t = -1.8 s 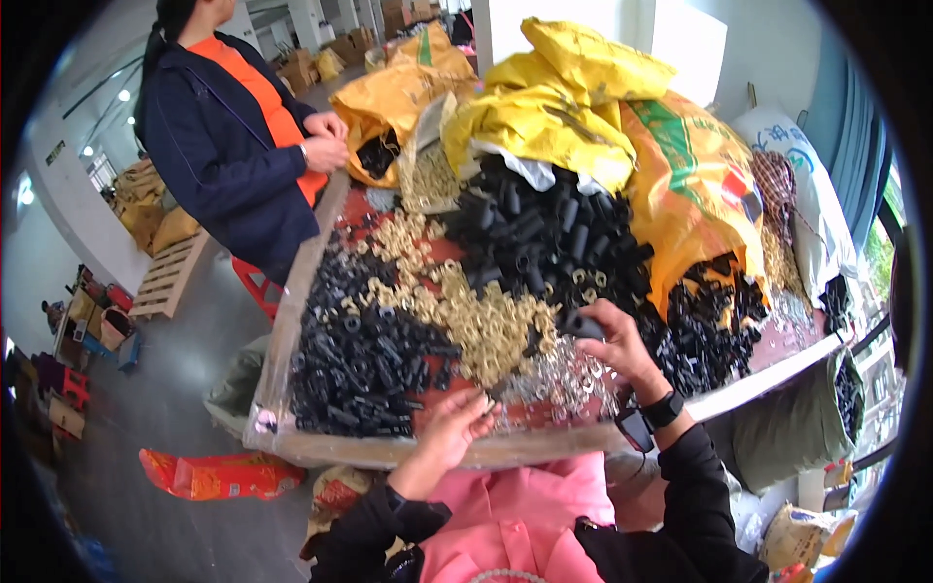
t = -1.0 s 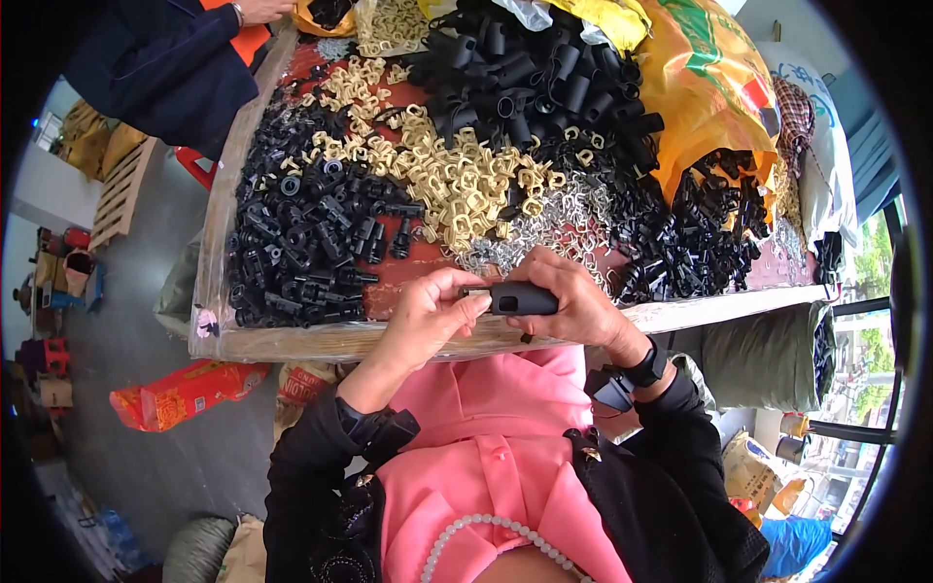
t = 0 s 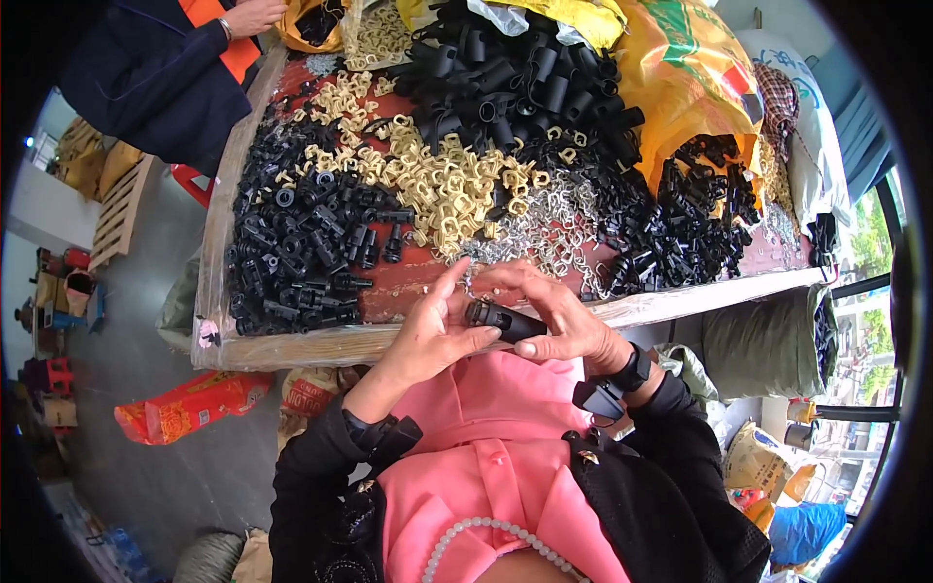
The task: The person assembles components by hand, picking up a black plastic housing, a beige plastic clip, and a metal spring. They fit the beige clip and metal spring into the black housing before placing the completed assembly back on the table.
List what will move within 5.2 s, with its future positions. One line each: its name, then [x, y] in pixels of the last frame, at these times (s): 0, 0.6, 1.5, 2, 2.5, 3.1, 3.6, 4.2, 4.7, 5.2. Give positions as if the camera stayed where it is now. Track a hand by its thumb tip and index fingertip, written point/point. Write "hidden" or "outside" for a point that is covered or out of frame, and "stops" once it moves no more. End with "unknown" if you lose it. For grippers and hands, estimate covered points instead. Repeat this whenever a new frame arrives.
black plastic tube sleeve: [515, 325] [515, 311] [541, 331] [675, 389] hidden hidden hidden hidden hidden hidden
black plastic housing: [367, 248] [367, 248] [367, 248] [385, 253] [403, 259] [419, 295] [459, 292] [452, 314] [472, 284] [487, 308]
left hand: [494, 333]/[471, 260] [503, 326]/[482, 258] [514, 339]/[493, 273] [377, 272]/[371, 239] [401, 277]/[401, 248] [440, 307]/[435, 290] [482, 292]/[475, 283] [475, 308]/[466, 305] [463, 287]/[474, 277] [477, 307]/[491, 303]
right hand: [518, 361]/[489, 278] [546, 317]/[481, 279] [567, 320]/[516, 317] [672, 398]/[680, 385] [533, 270]/[534, 266] [512, 268]/[513, 263] [491, 299]/[493, 305] [486, 308]/[482, 313] [494, 298]/[497, 298] [498, 318]/[499, 310]

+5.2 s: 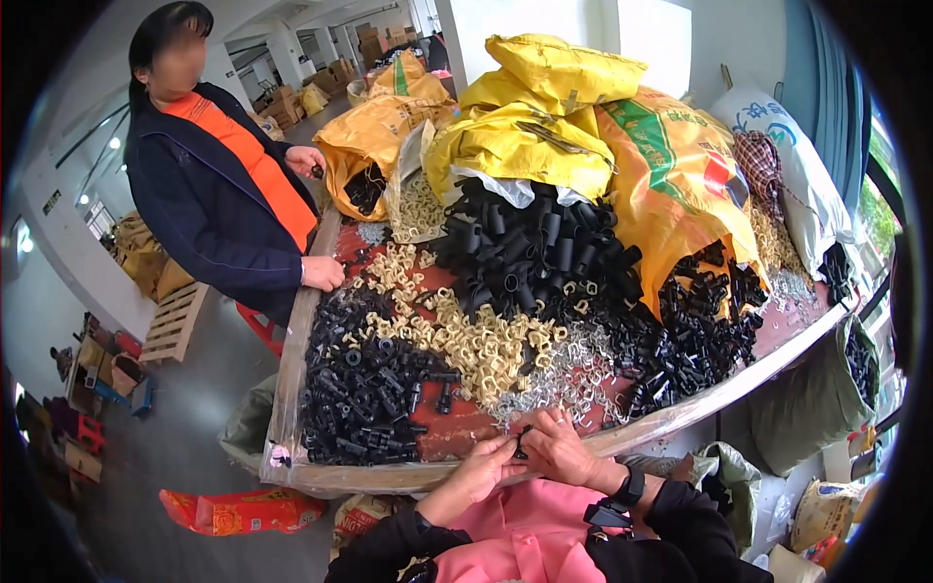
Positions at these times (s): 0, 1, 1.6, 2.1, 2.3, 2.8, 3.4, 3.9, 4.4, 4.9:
black plastic housing: [522, 442] [509, 410] [505, 430] [511, 416] [509, 411] [518, 431] [515, 422] [523, 441] stops
small metal spring: hidden hidden hidden hidden [549, 407] [540, 414] [530, 422] [529, 452] [519, 448] [509, 444]
left hand: [513, 441]/[525, 437] [499, 419]/[512, 416] [492, 438]/[508, 427] [499, 427]/[513, 420] [497, 422]/[512, 413] [505, 439]/[522, 426] [505, 433]/[514, 420] [509, 450]/[522, 438] [519, 450]/[530, 439] [517, 452]/[530, 438]
right hand: [531, 449]/[531, 442] [590, 370]/[591, 359] [584, 362]/[586, 355] [572, 379]/[564, 401] [554, 411]/[555, 435] [539, 450]/[553, 471] [535, 429]/[538, 434] [537, 456]/[544, 453] [538, 458]/[541, 453] [531, 456]/[538, 448]

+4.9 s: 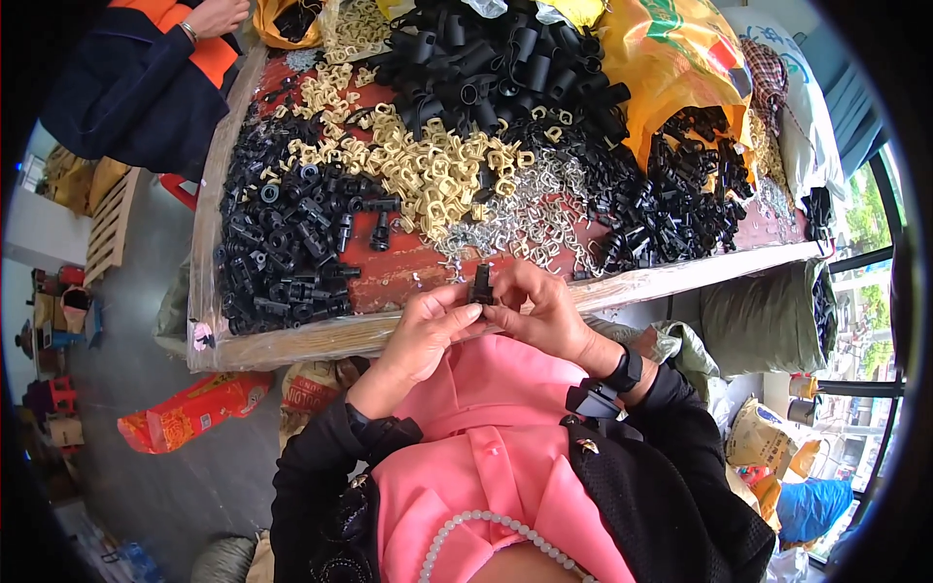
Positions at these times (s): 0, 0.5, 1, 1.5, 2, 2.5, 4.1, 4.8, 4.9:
black plastic housing: [481, 287] [450, 278] [450, 269] [479, 288] [463, 278] [453, 280] [467, 273] stops
beige plastic clip: hidden hidden [505, 209] [482, 303] [463, 287] [453, 290] [469, 288] stops
small metal spring: [465, 295] [453, 290] [452, 281] hidden hidden hidden hidden hidden hidden
left hand: [476, 306]/[490, 287] [437, 294]/[453, 283] [435, 285]/[450, 274] [465, 305]/[477, 289] [453, 289]/[464, 282] [443, 294]/[455, 284] [458, 291]/[468, 274] stops
right hand: [492, 311]/[502, 302] [487, 244]/[484, 232] [501, 223]/[500, 227] [491, 300]/[490, 301] [484, 236]/[487, 222] [485, 205]/[486, 195] [478, 290]/[472, 265] [483, 286]/[490, 281] [483, 294]/[489, 287]

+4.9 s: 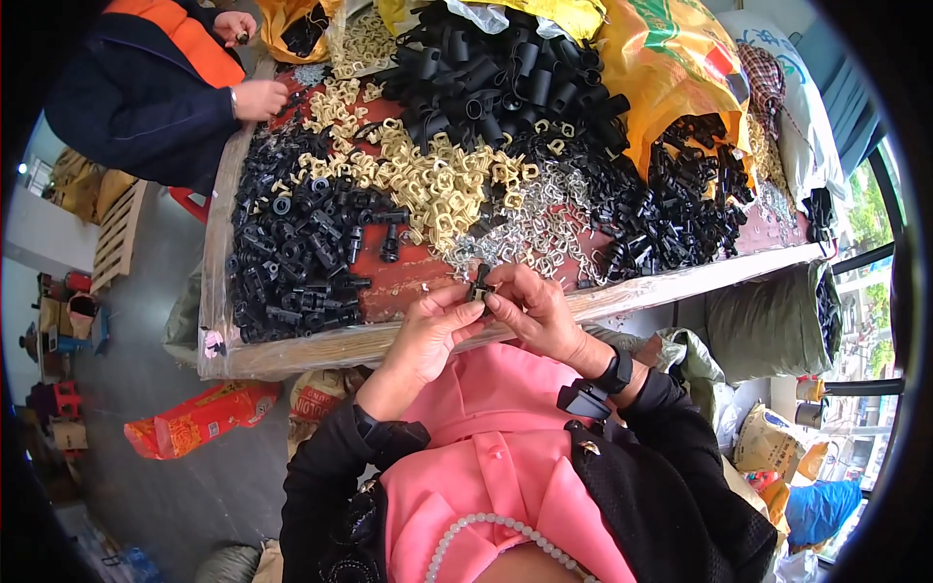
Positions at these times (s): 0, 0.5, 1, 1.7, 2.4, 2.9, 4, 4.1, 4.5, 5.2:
black plastic housing: [480, 284] [491, 303] [460, 225] [489, 266] [472, 293] hidden hidden hidden hidden hidden
black plastic housing: [391, 242] [391, 242] [391, 242] [391, 242] [391, 242] [391, 242] [391, 242] [391, 242] [418, 255] [479, 286]
black plastic tube sleeve: hidden hidden [535, 112] [535, 264] [516, 291] [523, 311] hidden hidden hidden hidden
beige plastic clip: [478, 294] [470, 254] [462, 220] hidden hidden hidden hidden hidden hidden hidden
left hand: [472, 303]/[479, 288] [482, 310]/[497, 309] [446, 228]/[456, 231] [471, 263]/[482, 250] [484, 292]/[492, 280] [497, 299]/[501, 278] [387, 259]/[382, 245] [393, 252]/[393, 236] [407, 261]/[407, 249] [472, 280]/[493, 271]
right hand: [491, 302]/[496, 295] [490, 326]/[502, 299] [529, 123]/[532, 108] [537, 271]/[525, 250] [507, 317]/[499, 275] [517, 346]/[486, 285] [653, 304]/[658, 297] [588, 284]/[592, 276] [496, 271]/[505, 267] [501, 304]/[504, 294]

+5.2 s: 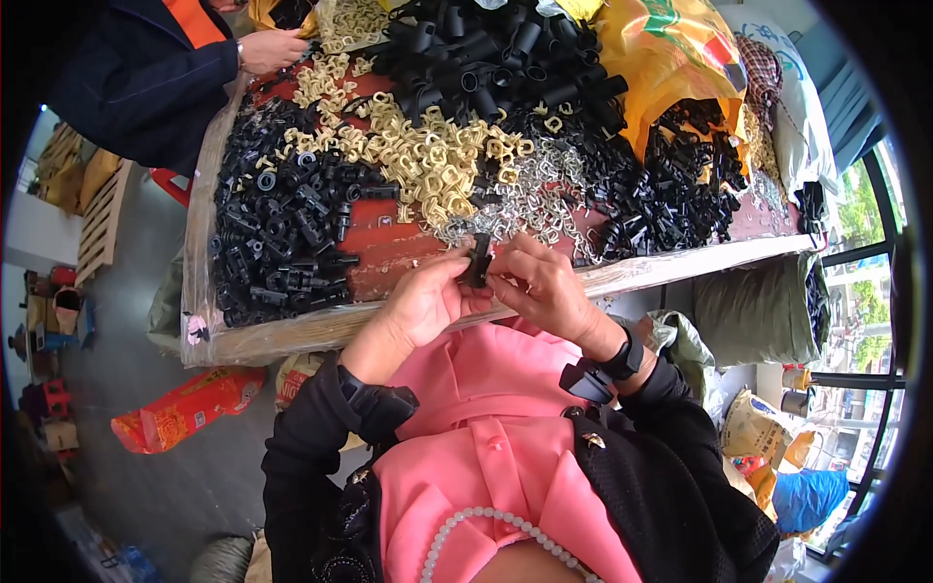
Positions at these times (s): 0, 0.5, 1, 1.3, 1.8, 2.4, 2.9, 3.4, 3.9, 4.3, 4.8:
black plastic housing: [478, 261] [483, 262] [469, 251] [467, 219] [481, 236] [476, 216] [494, 239] [498, 237] [512, 280] [491, 252] [464, 219]
small metal spring: hidden hidden hidden hidden [538, 213] [494, 252] [500, 261] [506, 264] [492, 257] [483, 252] [472, 247]
left hand: [467, 256]/[488, 247] [476, 273]/[494, 267] [457, 261]/[471, 256] [453, 242]/[463, 239] [463, 247]/[476, 244] [458, 242]/[475, 234] [468, 255]/[482, 246] [474, 259]/[490, 250] [489, 283]/[502, 272] [476, 274]/[488, 266] [459, 245]/[465, 235]
right hand: [498, 281]/[500, 271] [495, 291]/[495, 283] [529, 234]/[533, 225] [541, 212]/[544, 205] [542, 215]/[542, 223] [503, 248]/[502, 252] [511, 257]/[510, 261] [514, 257]/[522, 260] [512, 291]/[518, 286] [515, 252]/[518, 243] [515, 211]/[522, 220]

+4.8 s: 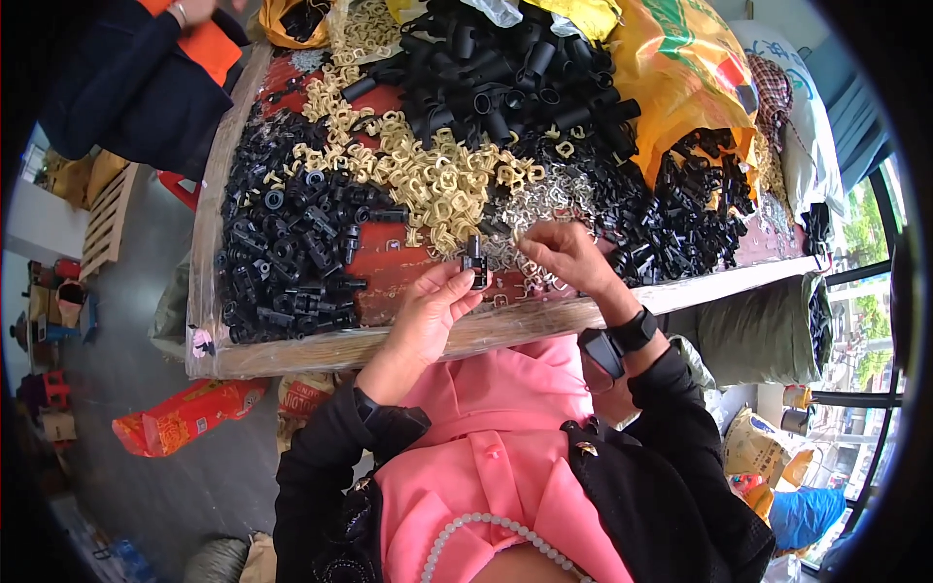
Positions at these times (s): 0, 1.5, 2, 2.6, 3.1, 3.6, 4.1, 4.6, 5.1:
black plastic housing: [475, 264] [504, 315] [501, 321] [505, 321] [505, 312] [489, 289] [480, 299] [494, 278] [505, 306]
beige plastic clip: [516, 239] [508, 323] [511, 320] [510, 317] [504, 324] [487, 297] [479, 309] [495, 288] [504, 312]
small black plastic button: hidden hidden hidden hidden hidden hidden [577, 219] [524, 287] [511, 304]
left hand: [467, 276]/[474, 265] [487, 319]/[495, 313] [486, 318]/[493, 314] [490, 314]/[497, 317] [488, 315]/[496, 313] [475, 295]/[486, 296] [467, 306]/[479, 301] [482, 287]/[489, 282] [494, 316]/[500, 303]
right hand: [524, 242]/[530, 250] [523, 333]/[520, 327] [520, 318]/[516, 312] [520, 310]/[518, 310] [513, 306]/[522, 297] [584, 224]/[582, 221] [582, 223]/[580, 216] [533, 284]/[520, 272] [517, 311]/[515, 289]

